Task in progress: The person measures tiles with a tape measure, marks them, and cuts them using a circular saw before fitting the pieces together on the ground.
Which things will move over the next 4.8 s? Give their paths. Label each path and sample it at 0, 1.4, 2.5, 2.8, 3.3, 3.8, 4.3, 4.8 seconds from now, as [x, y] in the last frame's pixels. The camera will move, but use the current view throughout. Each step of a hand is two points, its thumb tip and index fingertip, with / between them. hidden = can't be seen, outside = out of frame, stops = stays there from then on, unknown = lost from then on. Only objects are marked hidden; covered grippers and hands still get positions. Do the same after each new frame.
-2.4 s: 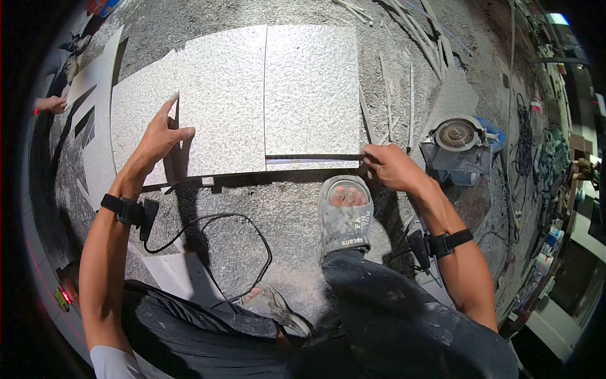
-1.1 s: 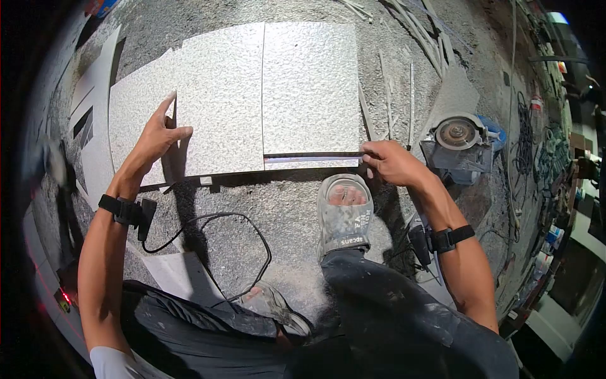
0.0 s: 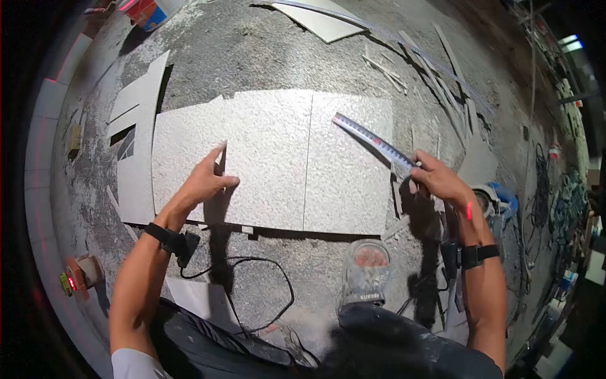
tape measure: [383, 147] [365, 97] [365, 98] [365, 98] [365, 97] [364, 98] [375, 94] [466, 141]
left hand: [235, 182]/[222, 144] [237, 158]/[227, 126] [239, 149]/[227, 122] [239, 150]/[227, 123] [240, 149]/[227, 123] [239, 149]/[227, 123] [232, 147]/[222, 120] [266, 194]/[283, 135]
right hand: [410, 170]/[411, 173] [398, 104]/[397, 109] [397, 105]/[398, 111] [397, 104]/[398, 112] [397, 104]/[396, 111] [398, 105]/[396, 111] [406, 104]/[402, 107] [492, 192]/[485, 168]

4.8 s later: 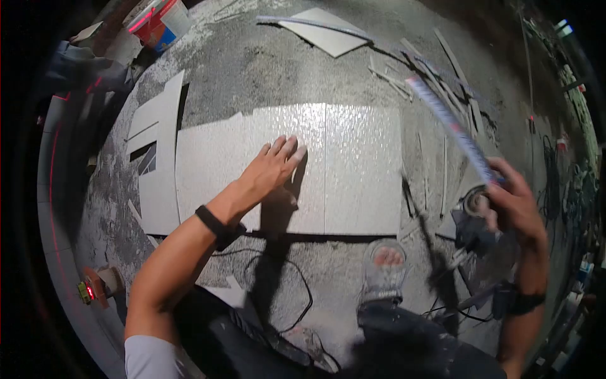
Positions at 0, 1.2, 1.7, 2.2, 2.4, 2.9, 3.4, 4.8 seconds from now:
blue handheld circular saw: [476, 216] [486, 213] [469, 249] [364, 117] [349, 102] [340, 101] [337, 100] [356, 229]
left hand: [288, 201]/[302, 147] [282, 189]/[300, 151] [284, 191]/[298, 152] [286, 184]/[296, 152] [285, 177]/[295, 151] unknown
right hand: [491, 184]/[484, 163] [516, 194]/[519, 187] [505, 240]/[493, 237] [395, 115]/[394, 105] [369, 103]/[370, 88] [361, 98]/[362, 89] [358, 96]/[361, 91] [363, 252]/[368, 233]

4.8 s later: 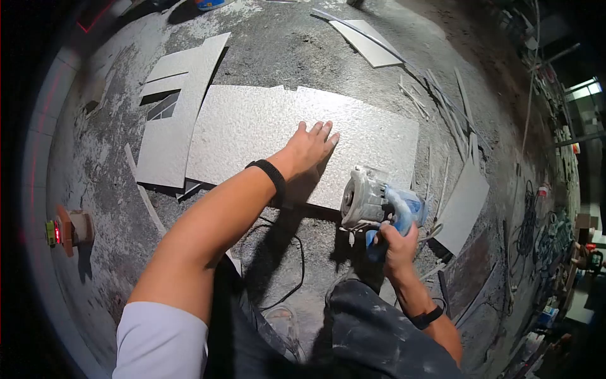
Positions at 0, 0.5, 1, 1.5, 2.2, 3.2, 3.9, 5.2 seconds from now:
blue handheld circular saw: [379, 206] [396, 223] [447, 212] [464, 224] [478, 252] [473, 236] [456, 144] [443, 132]
textured white tile piece: [373, 152] [373, 152] [373, 161] [388, 161] [403, 158] [377, 169] [373, 160] hidden
left hand: [319, 153]/[336, 132] [324, 166]/[344, 136] [322, 162]/[334, 149] [367, 170]/[355, 168] [415, 125]/[416, 129] [362, 217]/[391, 203] [372, 195]/[379, 155] unknown
right hand: [384, 224]/[388, 211] [408, 241]/[412, 224] [467, 229]/[468, 220] [485, 244]/[484, 234] [491, 271]/[490, 266] [490, 253]/[489, 247] [468, 152]/[469, 143] [458, 139]/[458, 128]

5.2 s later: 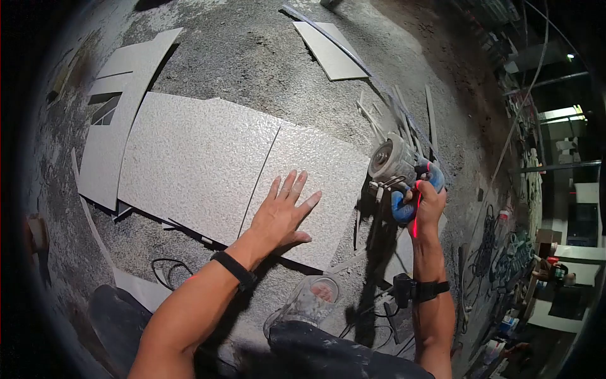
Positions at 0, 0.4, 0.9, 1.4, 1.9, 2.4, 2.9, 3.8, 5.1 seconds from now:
blue handheld circular saw: [402, 171] [401, 170] [399, 170] [396, 176] [393, 186] [391, 190] [389, 200] [384, 210] [383, 214]
right hand: [419, 181]/[421, 166] [417, 182]/[419, 168] [416, 181]/[419, 176] [413, 186]/[415, 175] [413, 197]/[415, 183] [409, 202]/[413, 192] [407, 211]/[411, 202] [404, 222]/[406, 212] [404, 225]/[407, 219]

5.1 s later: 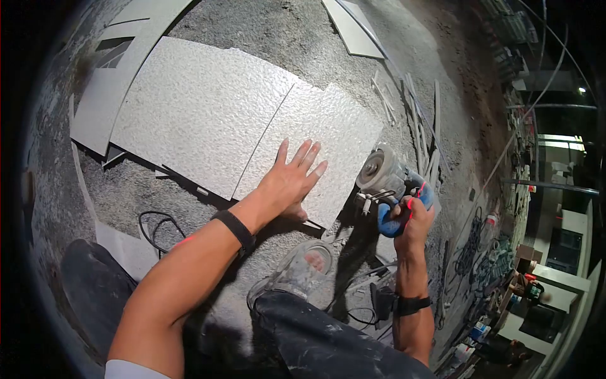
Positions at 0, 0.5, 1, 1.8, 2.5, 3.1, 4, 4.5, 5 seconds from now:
blue handheld circular saw: [390, 184] [391, 185] [387, 191] [381, 201] [375, 209] [372, 217] [366, 226] [365, 228] [364, 230]
right hand: [410, 197]/[413, 192] [410, 198]/[413, 190] [407, 204]/[412, 196] [399, 215]/[403, 208] [394, 225]/[398, 218] [392, 233]/[395, 227] [387, 242]/[386, 240] [385, 246]/[385, 243] [382, 248]/[385, 241]

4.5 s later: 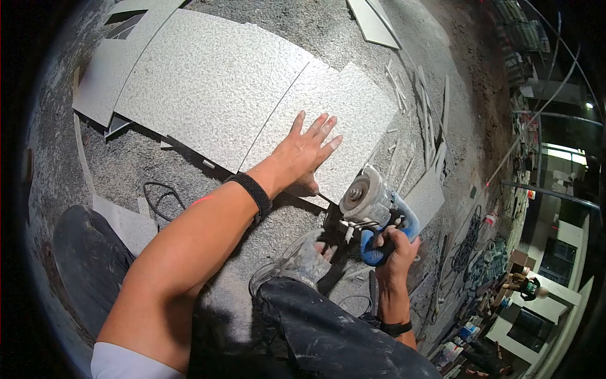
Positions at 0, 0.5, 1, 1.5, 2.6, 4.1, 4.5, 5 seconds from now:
blue handheld circular saw: [374, 209] [373, 212] [371, 213] [410, 235] [451, 206] stops
textured white tile piece: [342, 133] [341, 132] [342, 133] [351, 135] [358, 130] [370, 224] [402, 230] [405, 245]
textured white tile piece: [286, 116] [286, 116] [286, 116] [286, 116] [286, 116] [245, 86] [294, 99] [324, 136]
left hand: [312, 189]/[338, 136] [312, 187]/[339, 136] [312, 188]/[338, 137] [313, 191]/[341, 137] [340, 120]/[332, 114] [233, 68]/[228, 53] [316, 66]/[331, 64] [387, 139]/[385, 146]
right hand: [394, 228]/[394, 225] [391, 230]/[393, 223] [388, 233]/[390, 227] [445, 242]/[437, 240] [473, 211]/[482, 204] [395, 257]/[398, 265] [418, 265]/[413, 274] [419, 277]/[408, 280]

